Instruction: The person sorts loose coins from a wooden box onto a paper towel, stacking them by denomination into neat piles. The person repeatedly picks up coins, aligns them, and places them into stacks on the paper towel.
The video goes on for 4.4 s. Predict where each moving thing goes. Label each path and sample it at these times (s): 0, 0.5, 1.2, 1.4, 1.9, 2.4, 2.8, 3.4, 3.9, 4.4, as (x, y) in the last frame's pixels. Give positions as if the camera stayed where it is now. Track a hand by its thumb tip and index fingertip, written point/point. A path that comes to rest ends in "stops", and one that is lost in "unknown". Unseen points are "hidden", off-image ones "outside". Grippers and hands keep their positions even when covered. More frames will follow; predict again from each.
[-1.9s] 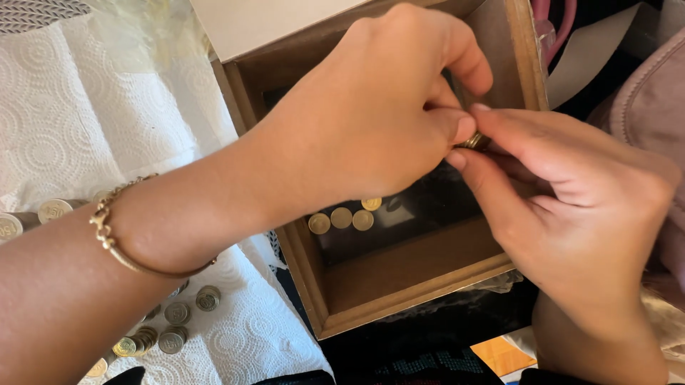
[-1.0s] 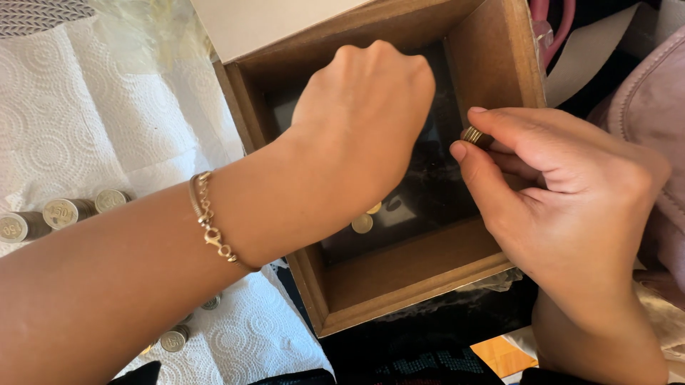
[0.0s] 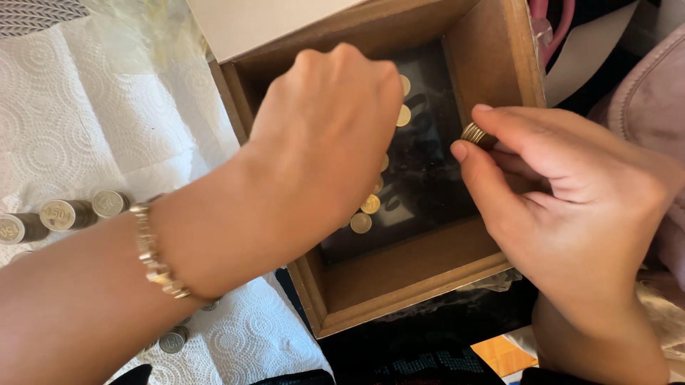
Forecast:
stack of small gold coins: (477, 135) (472, 150) (478, 148) (480, 148) (486, 150) (489, 152) (492, 141) (490, 148) (486, 149) (481, 152)
left hand: (345, 128)/(346, 131) (373, 131)/(391, 134) (334, 110)/(339, 120) (368, 100)/(366, 112) (401, 108)/(418, 84) (452, 140)/(487, 101) (327, 96)/(331, 115) (405, 129)/(414, 115) (373, 126)/(378, 132) (295, 125)/(297, 137)
right hand: (473, 143)/(488, 112) (466, 157)/(480, 125) (472, 157)/(480, 126) (473, 159)/(480, 129) (479, 160)/(488, 130) (468, 159)/(496, 127) (479, 149)/(504, 121) (477, 157)/(496, 126) (474, 154)/(494, 127) (471, 160)/(486, 130)

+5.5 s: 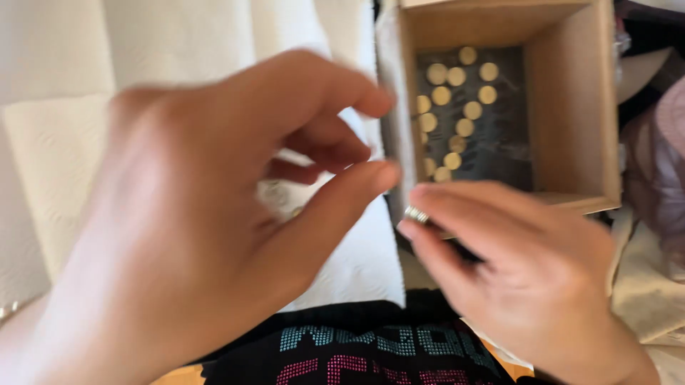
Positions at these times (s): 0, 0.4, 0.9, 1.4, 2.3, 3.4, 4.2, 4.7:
stack of small gold coins: (417, 216) (309, 251) (302, 230) (304, 225) hidden (300, 228) stops
small dull gold coin: hidden hidden hidden hidden hidden hidden (549, 113) (495, 134)
left hand: (369, 171)/(372, 144) (179, 207)/(165, 202) (97, 215)/(99, 218) (107, 211)/(102, 221) (417, 66)/(412, 97) (521, 53)/(536, 53) (448, 46)/(450, 65) (554, 47)/(540, 65)
right hand: (414, 218)/(421, 194) (301, 263)/(295, 240) (292, 241)/(292, 222) (293, 241)/(318, 202) (565, 109)/(587, 70) (591, 105)/(592, 78) (579, 121)/(567, 104) (583, 104)/(571, 74)

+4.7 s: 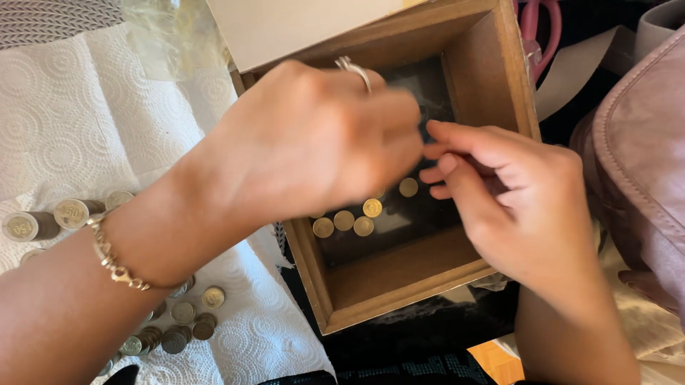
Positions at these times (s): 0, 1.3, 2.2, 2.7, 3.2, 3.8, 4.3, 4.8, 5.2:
stack of larger gold coins: hidden (321, 278) outside outside outside (407, 171) (398, 177) (401, 167) (438, 153)
silver coin: hidden (415, 187) (163, 283) hidden hidden hidden hidden hidden hidden
left hand: (389, 120)/(377, 142) (281, 259)/(332, 303) outside outside outside (271, 149)/(276, 173) (315, 167)/(317, 176) (387, 176)/(388, 156) (342, 140)/(349, 138)
right hand: (446, 166)/(427, 135) (426, 200)/(430, 189) (172, 295)/(170, 273) (148, 351)/(143, 329) outside (424, 180)/(419, 167) (416, 186)/(410, 180) (412, 183)/(405, 169) (438, 163)/(441, 154)

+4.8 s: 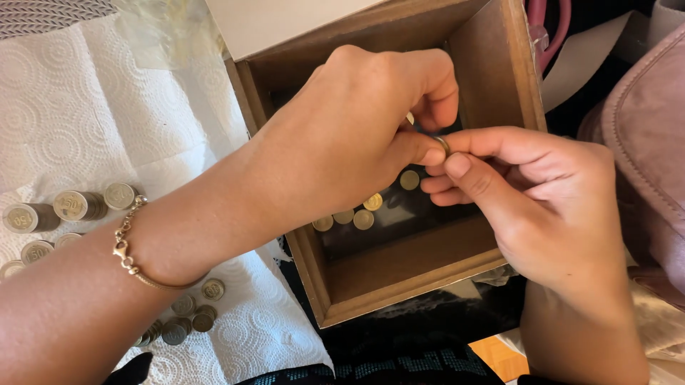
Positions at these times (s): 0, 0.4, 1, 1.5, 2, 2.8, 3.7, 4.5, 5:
stack of larger gold coins: (440, 145) (480, 131) (482, 132) (513, 124) (505, 129) (506, 129) (485, 165) (537, 128) (500, 145)
left hand: (427, 154)/(431, 132) (373, 120)/(380, 117) (460, 135)/(468, 117) (472, 92)/(471, 74) (450, 96)/(451, 92) (383, 154)/(379, 150) (430, 140)/(450, 114) (419, 101)/(423, 109) (449, 135)/(466, 136)
right hand: (449, 163)/(441, 149) (478, 142)/(483, 132) (482, 139)/(486, 119) (494, 139)/(521, 103) (493, 140)/(521, 108) (487, 139)/(519, 113) (463, 176)/(495, 136) (512, 138)/(553, 106) (487, 159)/(516, 121)

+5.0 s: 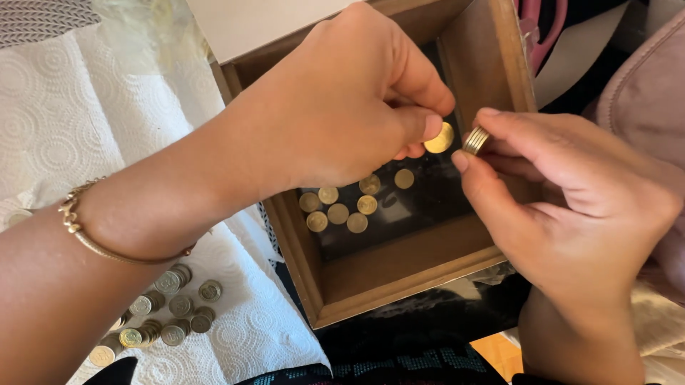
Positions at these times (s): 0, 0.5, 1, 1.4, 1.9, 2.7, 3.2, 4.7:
stack of larger gold coins: (476, 140) (491, 131) (482, 128) (474, 130) (476, 135) (481, 135) (472, 137) (465, 142)
left hand: (420, 133)/(439, 133) (442, 160)/(420, 142) (343, 171)/(352, 173) (359, 187)/(363, 183) (394, 187)/(389, 201) (369, 156)/(358, 169) (374, 146)/(365, 155) (336, 173)/(342, 170)
right hand: (465, 155)/(490, 115) (476, 145)/(503, 111) (468, 139)/(495, 108) (463, 141)/(489, 110) (466, 148)/(489, 115) (471, 148)/(497, 114) (459, 151)/(485, 114) (454, 152)/(478, 126)

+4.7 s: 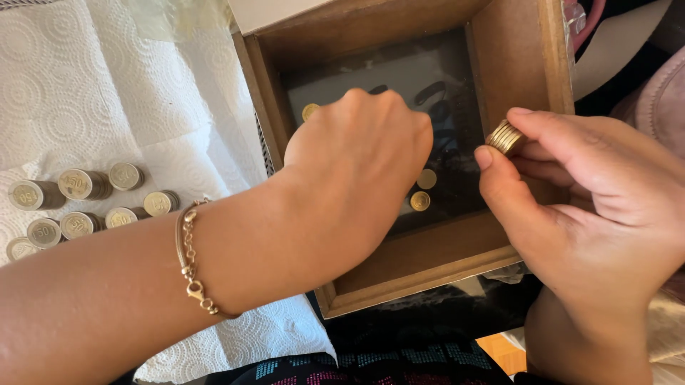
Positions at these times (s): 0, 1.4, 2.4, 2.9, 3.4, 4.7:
stack of larger gold coins: (504, 138) (488, 156) (466, 185) (492, 163) stops
left hand: (361, 164)/(369, 161) (343, 198)/(340, 217) (360, 158)/(365, 164) (313, 148)/(312, 155) (368, 157)/(377, 158) (384, 217)/(377, 236)
right hand: (490, 148)/(522, 122) (470, 160)/(494, 133) (446, 192)/(469, 154) (468, 175)/(494, 137) stops

